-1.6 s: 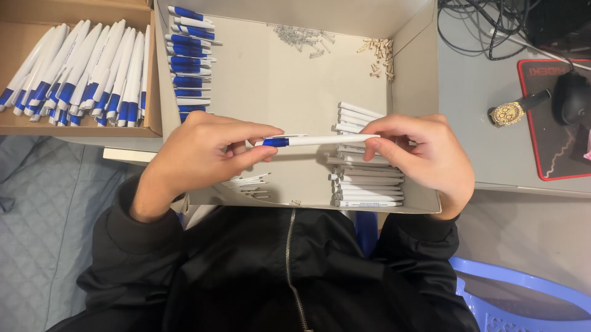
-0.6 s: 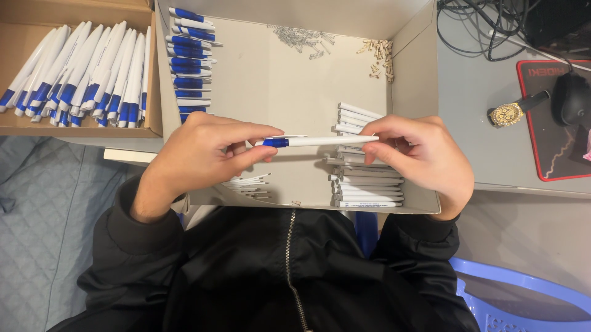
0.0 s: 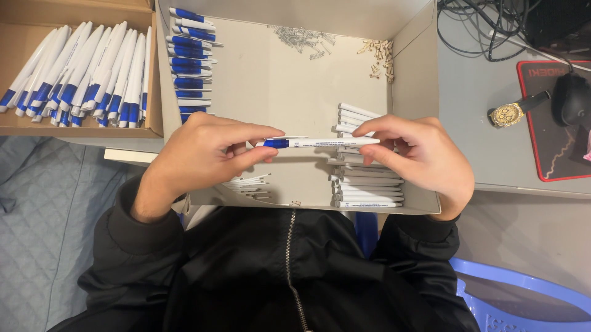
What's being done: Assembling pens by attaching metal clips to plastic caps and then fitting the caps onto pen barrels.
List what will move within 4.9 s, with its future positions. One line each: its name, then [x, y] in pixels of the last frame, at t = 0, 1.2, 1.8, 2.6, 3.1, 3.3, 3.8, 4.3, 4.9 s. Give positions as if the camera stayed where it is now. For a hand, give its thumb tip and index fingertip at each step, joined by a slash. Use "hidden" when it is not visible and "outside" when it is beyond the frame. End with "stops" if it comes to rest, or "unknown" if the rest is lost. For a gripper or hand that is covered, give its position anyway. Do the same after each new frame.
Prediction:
white pen with blue cap: [317, 142] [317, 143] [317, 143] [317, 145] [318, 146] [317, 144] [317, 143] [319, 144] [303, 108]
left hand: [268, 152]/[279, 139] [268, 151]/[280, 136] [268, 150]/[280, 137] [271, 153]/[281, 138] [270, 153]/[280, 138] [269, 150]/[281, 136] [270, 151]/[282, 137] [269, 150]/[283, 136] [250, 122]/[255, 111]
right hand: [367, 146]/[354, 137] [366, 147]/[354, 143] [366, 145]/[353, 142] [368, 143]/[354, 151] [368, 146]/[357, 153] [364, 148]/[350, 145] [369, 141]/[355, 148] [365, 147]/[354, 155] [367, 147]/[361, 156]

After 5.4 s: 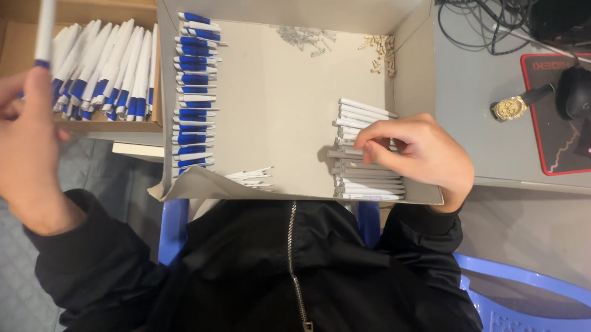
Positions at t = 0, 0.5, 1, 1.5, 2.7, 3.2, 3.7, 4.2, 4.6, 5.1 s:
white pen with blue cap: [44, 35] [78, 67] stops
thin white ink refill: hidden hidden hidden hidden [334, 20] [337, 26] [339, 11] [334, 7] [328, 1] [313, 45]
left hand: [39, 74]/[46, 82] [70, 99]/[62, 100] [105, 81]/[109, 79] [237, 173]/[231, 163] [312, 44]/[311, 33] [296, 46]/[313, 38] [301, 37]/[320, 23] [299, 30]/[312, 27] [304, 27]/[310, 22] [293, 69]/[293, 71]
right hand: [370, 144]/[360, 150] [371, 146]/[362, 155] [369, 147]/[365, 157] [373, 150]/[366, 162] [371, 157]/[367, 168] [375, 153]/[369, 164] [373, 147]/[369, 156] [374, 145]/[368, 154] [376, 143]/[368, 152] [369, 142]/[370, 151]

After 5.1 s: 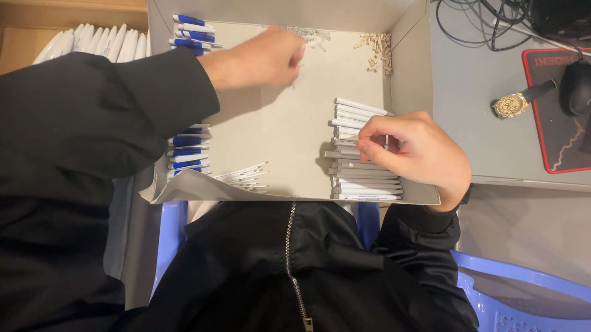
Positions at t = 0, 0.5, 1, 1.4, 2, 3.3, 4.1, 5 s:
thin white ink refill: [308, 44] [340, 55] [341, 119] [339, 124] [325, 134] stops
small metal spring: hidden hidden [348, 149] [347, 155] [362, 134] [358, 131] [354, 132] [350, 139]
left hand: [288, 69]/[288, 71] [326, 86]/[323, 95] [341, 146]/[317, 141] [343, 156]/[316, 151] [317, 129]/[296, 151] [308, 131]/[302, 147] [310, 131]/[304, 146] [337, 139]/[338, 142]
right hand: [364, 142]/[365, 151] [365, 136]/[365, 144] [362, 145]/[354, 152] [361, 154]/[356, 157] [369, 141]/[360, 138] [367, 130]/[358, 131] [367, 132]/[358, 138] [364, 141]/[353, 147]

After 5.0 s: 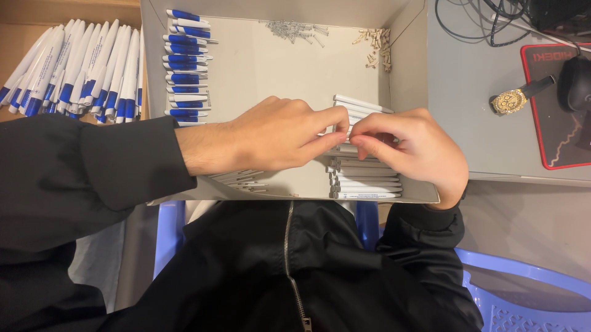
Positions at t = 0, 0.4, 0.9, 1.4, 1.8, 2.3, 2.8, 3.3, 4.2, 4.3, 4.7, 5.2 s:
thin white ink refill: [323, 133] [293, 114] [257, 100] [257, 93] [267, 83] [282, 94] hidden hidden hidden hidden hidden hidden
small metal spring: [348, 136] [318, 116] [279, 101] [278, 94] [288, 85] hidden hidden hidden hidden hidden hidden hidden
white pen barrel: [358, 102] [358, 102] [358, 102] [352, 97] [333, 85] [314, 103] [291, 89] [294, 106] [273, 120] stops
left hand: [335, 136]/[336, 139] [303, 121]/[310, 117] [261, 105]/[262, 101] [258, 99]/[251, 90] [270, 85]/[265, 89] [278, 96]/[278, 98] [332, 110]/[337, 36] [258, 88]/[261, 89] [288, 118]/[260, 130] [279, 117]/[270, 125] [283, 117]/[282, 104] [277, 116]/[285, 110]
right hand: [362, 138]/[351, 144] [360, 138]/[346, 144] [358, 96]/[357, 95] [365, 95]/[369, 106] [347, 96]/[348, 87] [327, 107]/[333, 107] [309, 107]/[309, 101] [305, 122]/[300, 116] [349, 49]/[341, 42] [362, 40]/[362, 37] [381, 59]/[374, 67] [367, 62]/[367, 61]

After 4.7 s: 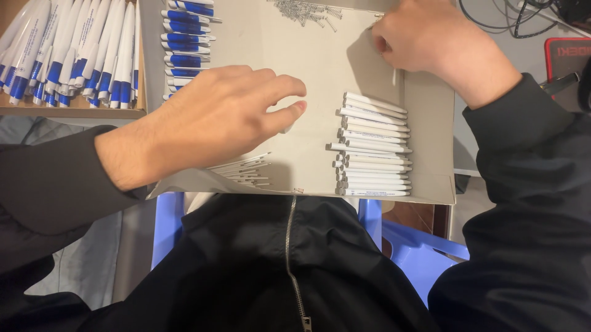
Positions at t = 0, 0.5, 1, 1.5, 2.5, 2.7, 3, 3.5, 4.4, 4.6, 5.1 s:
small cream plastic plunger: hidden [383, 46] [307, 100] [304, 103] hidden hidden hidden hidden hidden hidden hidden
left hand: [295, 110]/[294, 94] [288, 107]/[297, 102] [299, 115]/[300, 105] [299, 113]/[293, 89] [210, 63]/[198, 63] [215, 89]/[202, 64] [207, 80]/[198, 69] [195, 69]/[201, 82] [174, 65]/[184, 82] [220, 64]/[206, 63] [217, 67]/[207, 73]
right hand: [397, 47]/[389, 55] [384, 50]/[383, 48] [316, 108]/[308, 106] [313, 102]/[308, 101] [305, 112]/[291, 97] [307, 112]/[295, 100] [306, 113]/[293, 104] stops

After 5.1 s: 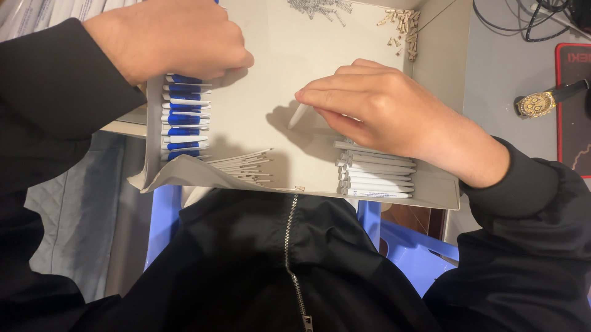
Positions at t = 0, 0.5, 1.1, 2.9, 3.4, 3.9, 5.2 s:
white pen barrel: [298, 113] [298, 112] [302, 117] [322, 94] [337, 63] [344, 77] [335, 116]
small cream plastic plunger: hidden hidden hidden [317, 63] [320, 38] hidden hidden
blue pen cap with clip: hidden hidden hidden hidden [293, 41] [306, 61] [272, 122]
left hand: [221, 57]/[211, 63] [239, 53]/[228, 59] [238, 44]/[231, 48] [278, 20]/[268, 22] [277, 39]/[268, 31] [292, 64]/[292, 50] [285, 131]/[299, 120]
right hand: [316, 107]/[301, 99] [316, 106]/[300, 98] [312, 124]/[297, 109] [317, 89]/[302, 59] [330, 65]/[326, 40] [326, 72]/[312, 55] [376, 120]/[368, 115]

